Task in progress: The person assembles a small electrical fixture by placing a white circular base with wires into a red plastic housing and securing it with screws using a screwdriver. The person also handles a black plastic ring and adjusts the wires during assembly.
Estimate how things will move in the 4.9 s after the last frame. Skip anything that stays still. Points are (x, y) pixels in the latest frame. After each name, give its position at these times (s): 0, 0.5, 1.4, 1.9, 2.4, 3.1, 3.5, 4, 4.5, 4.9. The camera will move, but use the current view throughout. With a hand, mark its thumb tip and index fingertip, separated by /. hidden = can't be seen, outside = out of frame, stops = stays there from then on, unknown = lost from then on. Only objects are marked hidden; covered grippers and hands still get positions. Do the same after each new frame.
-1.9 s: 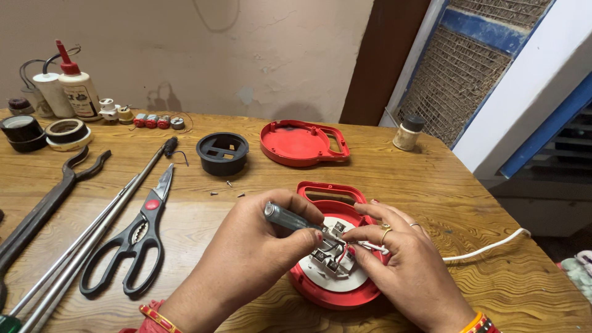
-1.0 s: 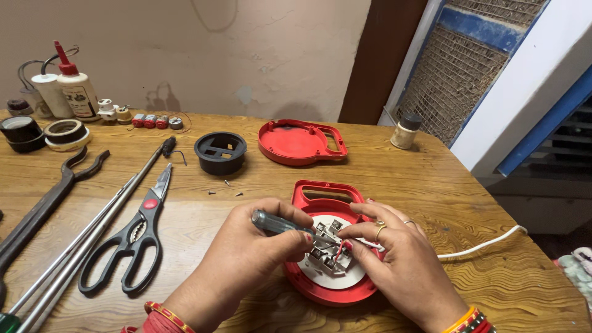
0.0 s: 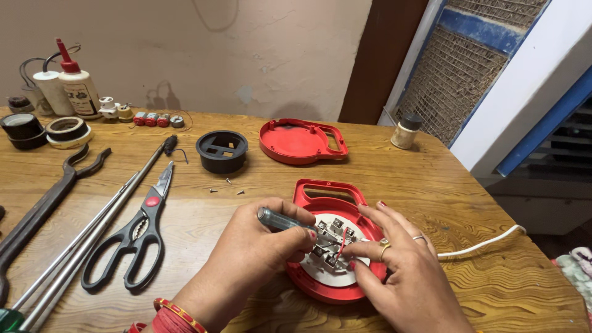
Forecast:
clear-handled tester screwdriver: (291, 227) (287, 222) (290, 219) (299, 227) (304, 231) (299, 224) (292, 220) (293, 221) (282, 216) (298, 227)
left hand: (310, 236)/(311, 225) (305, 230)/(306, 220) (309, 229)/(308, 223) (315, 237)/(314, 230) (320, 247)/(318, 234) (317, 233)/(316, 220) (310, 229)/(313, 224) (311, 233)/(314, 226) (303, 224)/(307, 219) (314, 239)/(317, 228)

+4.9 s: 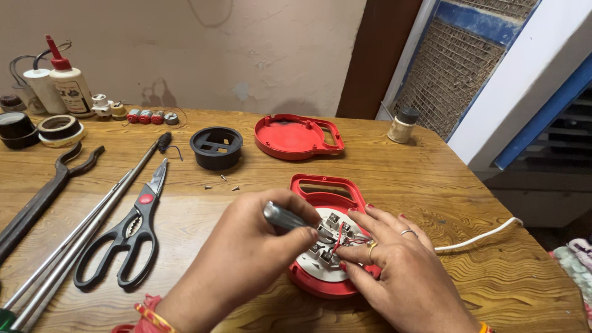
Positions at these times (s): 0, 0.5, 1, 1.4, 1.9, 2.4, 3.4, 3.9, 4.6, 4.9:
clear-handled tester screwdriver: (293, 223) (306, 236) (303, 233) (304, 232) (295, 224) (299, 227) (304, 236) (302, 227) stops
right hand: (351, 270)/(340, 253) (350, 265)/(341, 251) (354, 269)/(336, 242) (343, 266)/(335, 239) (341, 270)/(337, 243) (348, 263)/(339, 242) (347, 259)/(343, 238) (347, 260)/(341, 241) stops

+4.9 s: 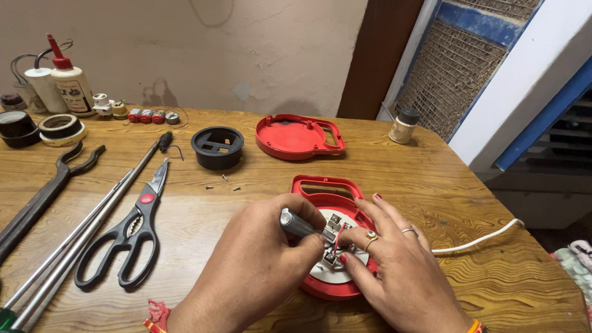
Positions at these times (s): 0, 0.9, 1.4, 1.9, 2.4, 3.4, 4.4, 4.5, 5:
clear-handled tester screwdriver: (303, 228) (299, 224) (298, 223) (299, 224) (302, 229) (304, 229) (229, 230) (230, 229) (234, 206)
left hand: (319, 238)/(317, 231) (311, 232)/(314, 224) (313, 232)/(314, 226) (312, 233)/(314, 225) (315, 239)/(313, 233) (320, 236)/(318, 231) (247, 220)/(218, 236) (247, 221)/(216, 235) (249, 201)/(232, 186)

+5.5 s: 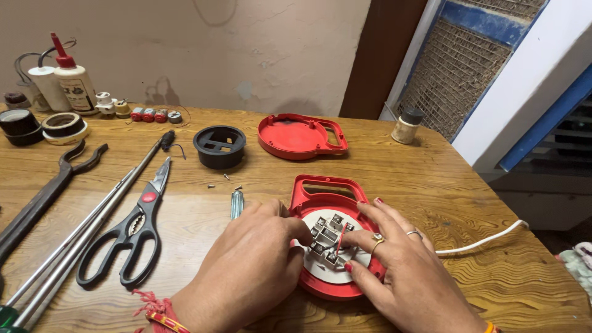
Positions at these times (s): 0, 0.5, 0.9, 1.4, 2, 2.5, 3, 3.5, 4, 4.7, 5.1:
clear-handled tester screwdriver: (237, 207) (237, 207) (237, 207) (237, 207) (236, 212) (236, 215) (246, 192) (288, 192) (325, 233) (334, 248) (335, 243)
red housing with white wired base: (329, 243) (330, 244) (329, 244) (328, 242) (329, 243) (328, 242) (327, 244) (328, 243) (340, 243) (346, 236) (347, 238)
left hand: (297, 254)/(302, 241) (299, 252)/(307, 243) (294, 254)/(307, 242) (291, 253)/(308, 243) (280, 231)/(291, 220) (246, 232)/(223, 203) (256, 190)/(253, 186) (301, 207)/(294, 190) (333, 247)/(326, 228) (346, 266)/(342, 234) (342, 261)/(340, 233)
right hand: (352, 268)/(342, 244) (350, 268)/(341, 239) (361, 269)/(352, 255) (358, 277)/(352, 252) (376, 265)/(369, 234) (351, 261)/(365, 195) (330, 306)/(353, 198) (320, 296)/(362, 205) (343, 275)/(362, 215) (348, 266)/(351, 219) (346, 267)/(352, 222)

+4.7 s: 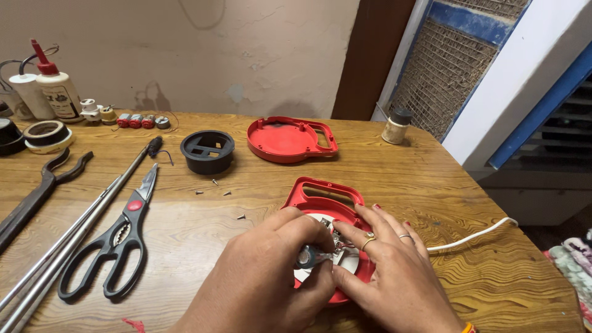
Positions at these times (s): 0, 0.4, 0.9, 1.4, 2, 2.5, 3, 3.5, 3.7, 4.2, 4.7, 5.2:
clear-handled tester screwdriver: (313, 257) (313, 251) (324, 259) (330, 265) (280, 208) (286, 208) (293, 211) (294, 214) (293, 215) (292, 213) (284, 210) (282, 212)
red housing with white wired base: (334, 240) (336, 243) (335, 234) (335, 233) (319, 248) stops
left hand: (330, 273)/(326, 241) (327, 269)/(325, 240) (334, 268)/(328, 242) (341, 269)/(330, 247) (296, 214)/(291, 205) (289, 212)/(280, 181) (299, 217)/(294, 190) (301, 219)/(295, 197) (300, 221)/(294, 202) (302, 214)/(286, 193) (293, 208)/(274, 197) (292, 214)/(276, 201)

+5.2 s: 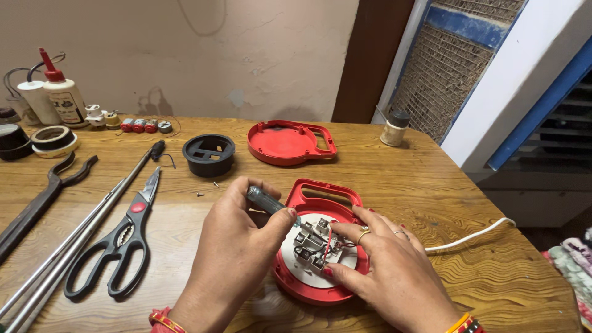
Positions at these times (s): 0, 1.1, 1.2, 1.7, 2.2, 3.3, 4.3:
clear-handled tester screwdriver: (280, 211) (293, 210) (295, 211) (301, 214) (281, 209) (271, 204) (214, 199)
left hand: (290, 212)/(274, 200) (305, 217)/(293, 193) (306, 217)/(294, 192) (312, 223)/(299, 203) (290, 214)/(278, 192) (283, 207)/(270, 191) (235, 208)/(216, 201)

